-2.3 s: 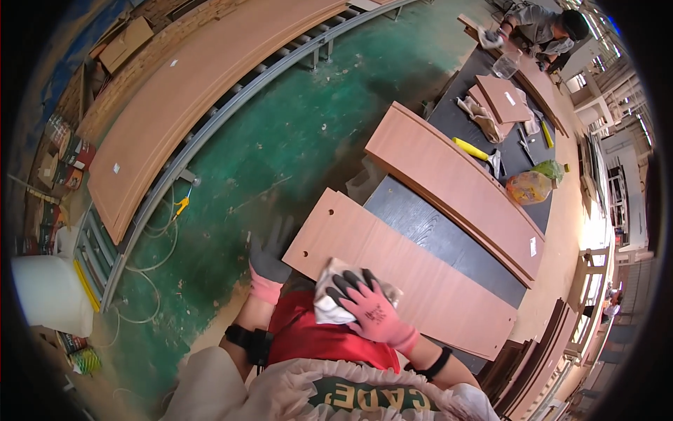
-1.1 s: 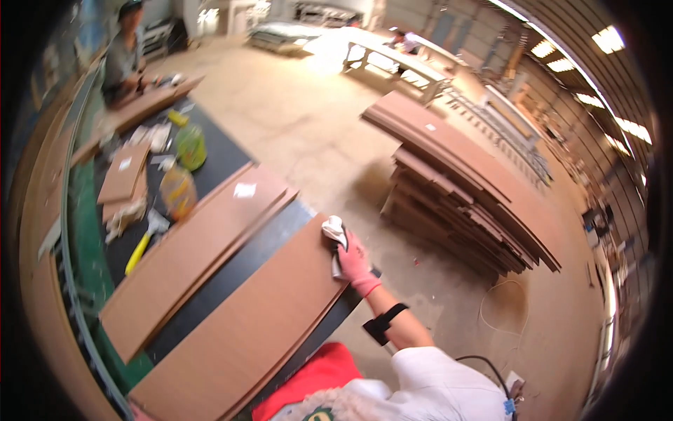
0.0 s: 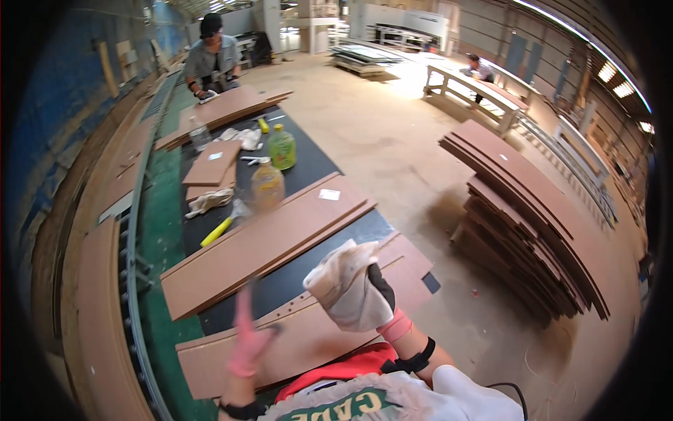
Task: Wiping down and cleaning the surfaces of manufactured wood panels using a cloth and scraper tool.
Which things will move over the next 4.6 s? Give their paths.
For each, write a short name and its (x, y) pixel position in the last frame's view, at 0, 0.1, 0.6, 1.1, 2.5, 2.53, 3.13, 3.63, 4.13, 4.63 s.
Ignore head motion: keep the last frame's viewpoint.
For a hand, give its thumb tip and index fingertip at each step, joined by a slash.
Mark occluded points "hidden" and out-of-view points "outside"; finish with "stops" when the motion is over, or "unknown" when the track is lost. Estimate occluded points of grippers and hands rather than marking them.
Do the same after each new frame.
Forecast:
white wiping cloth: (347, 286) (329, 302) (340, 327) (389, 312) (367, 277) (356, 285) (326, 298) (262, 330) (236, 394) (199, 389)
long grooved wood panel: (300, 335) (300, 335) (300, 335) (333, 328) (329, 328) (330, 328) (323, 333) (306, 345) (274, 351) (294, 345)
left hand: (272, 322)/(251, 283) (300, 308)/(290, 277) (313, 313)/(333, 311) (324, 324)/(312, 302) (327, 325)/(311, 306) (326, 325)/(311, 305) (274, 335)/(259, 320) (201, 407)/(197, 401) (188, 406)/(198, 388) (185, 398)/(186, 384)
right hand: (376, 264)/(346, 260) (355, 278)/(327, 279) (366, 320)/(349, 314) (389, 329)/(390, 309) (367, 290)/(373, 274) (354, 303)/(359, 284) (338, 314)/(335, 295) (266, 350)/(260, 331) (257, 407)/(240, 392) (218, 408)/(204, 393)

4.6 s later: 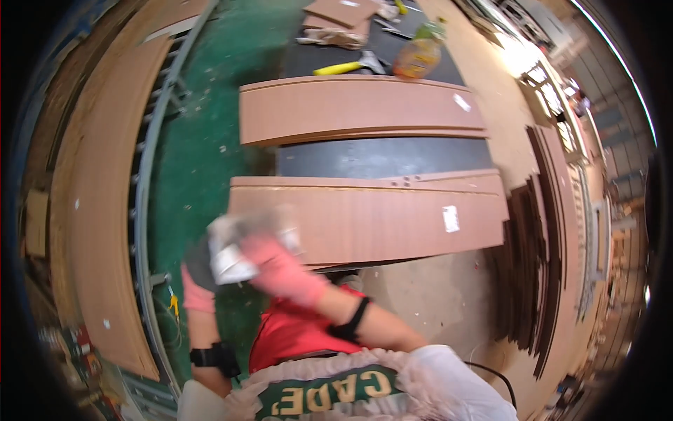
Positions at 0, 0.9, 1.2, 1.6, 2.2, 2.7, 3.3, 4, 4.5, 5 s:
white wiping cloth: (244, 244) (435, 282) (435, 258) (434, 148) (506, 249) (489, 216) (505, 222) (410, 193) (244, 220) (335, 195)
long grooved wood panel: (373, 223) (366, 226) (372, 211) (365, 122) (373, 110) stops
long grooved wood panel: (447, 179) (447, 179) (447, 179) (447, 179) (402, 200) (414, 218) (434, 220) (443, 223) (386, 228) (389, 230)
left hand: (208, 253)/(213, 233) (214, 197)/(221, 201) (199, 197)/(210, 203) (214, 121)/(221, 124) (394, 188)/(391, 164) (409, 220)/(404, 195) (404, 217)/(400, 192) (259, 188)/(246, 170) (223, 253)/(247, 244) (204, 218)/(222, 214)
right hand: (259, 276)/(250, 251) (458, 276)/(445, 280) (454, 246)/(435, 240) (453, 139)/(433, 138) (521, 257)/(511, 244) (480, 218)/(495, 207) (504, 219)/(504, 216) (407, 214)/(411, 196) (230, 242)/(230, 224) (338, 225)/(338, 202)

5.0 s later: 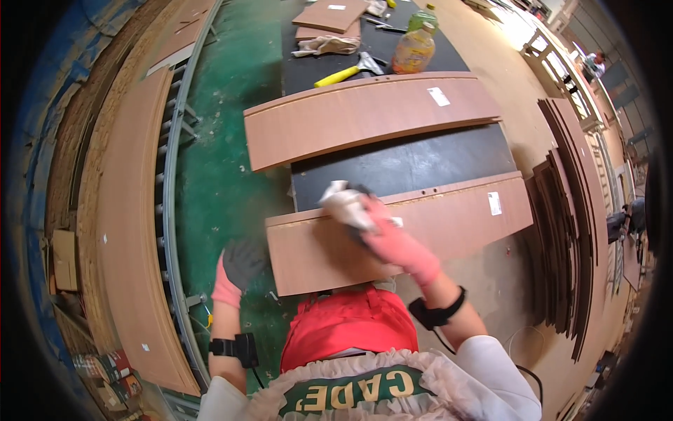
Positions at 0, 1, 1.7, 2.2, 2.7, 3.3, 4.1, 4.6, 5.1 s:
white wiping cloth: (347, 206) (496, 182) (506, 168) (527, 145) (555, 211) (460, 185) (538, 233) (490, 187) (458, 182)
long grooved wood panel: (405, 234) (403, 224) (435, 211) (433, 172) (403, 224) (405, 222) (418, 218) (406, 203) (396, 224)
left hand: (227, 243)/(244, 238) (271, 186)/(257, 186) (379, 104)/(370, 103) (374, 114)/(374, 116) (234, 261)/(241, 250) (242, 238)/(241, 237) (307, 194)/(300, 189) (341, 168)/(338, 170) (266, 265)/(273, 260)
right hand: (354, 235)/(351, 213) (489, 188)/(494, 177) (501, 166)/(505, 166) (532, 155)/(527, 153) (566, 212)/(561, 207) (462, 198)/(461, 179) (533, 225)/(533, 224) (476, 201)/(487, 177) (461, 199)/(465, 184)

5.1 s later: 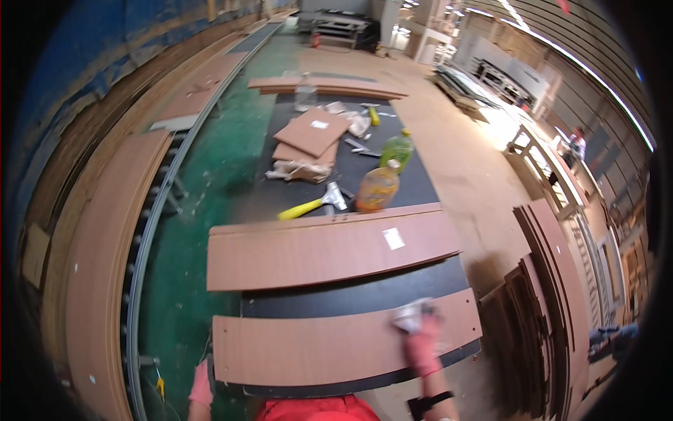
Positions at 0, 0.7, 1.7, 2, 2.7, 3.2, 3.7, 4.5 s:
white wiping cloth: (412, 316) (232, 382) (314, 330) (351, 313) (485, 296) (478, 222) (467, 211) (427, 249)
long grooved wood panel: (347, 345) (350, 340) (357, 333) (351, 336) (346, 342) (337, 264) (326, 245) (341, 219)
left hand: (216, 357)/(224, 354) (213, 373)/(232, 366) (206, 321)/(211, 316) (217, 322)/(221, 320) (192, 329)/(192, 325) (191, 257)/(195, 256) (216, 251)/(225, 255) (186, 337)/(185, 334)
right hand: (412, 332)/(420, 319) (242, 398)/(221, 381) (308, 345)/(305, 330) (354, 324)/(352, 310) (482, 302)/(487, 298) (475, 228)/(476, 228) (465, 200)/(456, 203) (419, 246)/(415, 249)

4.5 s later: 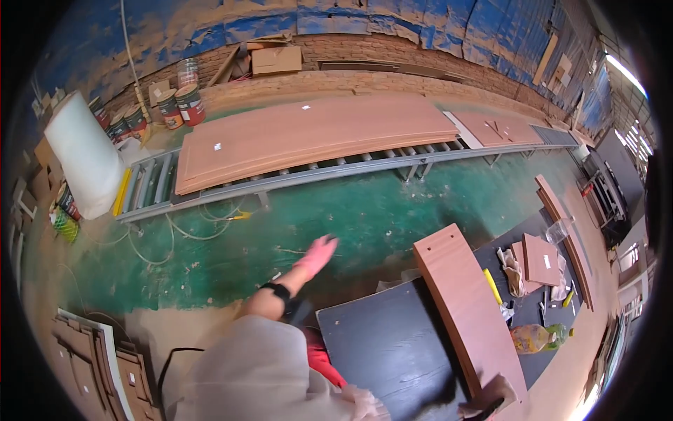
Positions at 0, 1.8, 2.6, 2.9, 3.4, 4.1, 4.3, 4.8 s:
white wiping cloth: (492, 398) (235, 264) (233, 369) (237, 415) outside outside outside (370, 416)
small square wood panel: hidden hidden (339, 277) (356, 358) (391, 381) stops
left hand: (333, 240)/(330, 237) (232, 178)/(240, 175) (296, 231)/(295, 245) (324, 296)/(330, 300) (357, 330)/(364, 334) (371, 336)/(356, 333) (375, 330)/(366, 330) (393, 354)/(412, 336)
right hand: (493, 391)/(489, 390) (232, 266)/(228, 272) (228, 375)/(233, 366) outside/(244, 418) outside outside outside outside/(381, 419)

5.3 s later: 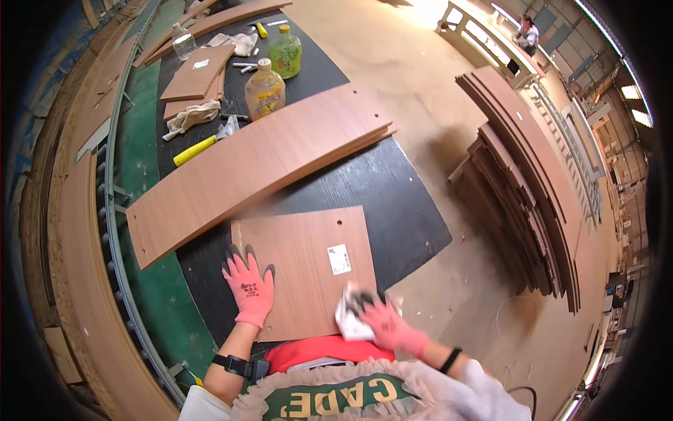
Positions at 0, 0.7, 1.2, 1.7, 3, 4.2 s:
white wiping cloth: (357, 313) (256, 241) (267, 214) (277, 337) (311, 322) (278, 250)
left hand: (271, 270)/(249, 252) (244, 274)/(226, 262) (281, 348)/(259, 333) (256, 342)/(229, 332) (274, 261)/(270, 236) (311, 333)/(318, 315)
right hand: (372, 326)/(359, 303) (258, 260)/(250, 234) (273, 232)/(272, 209) (293, 347)/(271, 340) (309, 339)/(302, 324) (284, 265)/(277, 252)

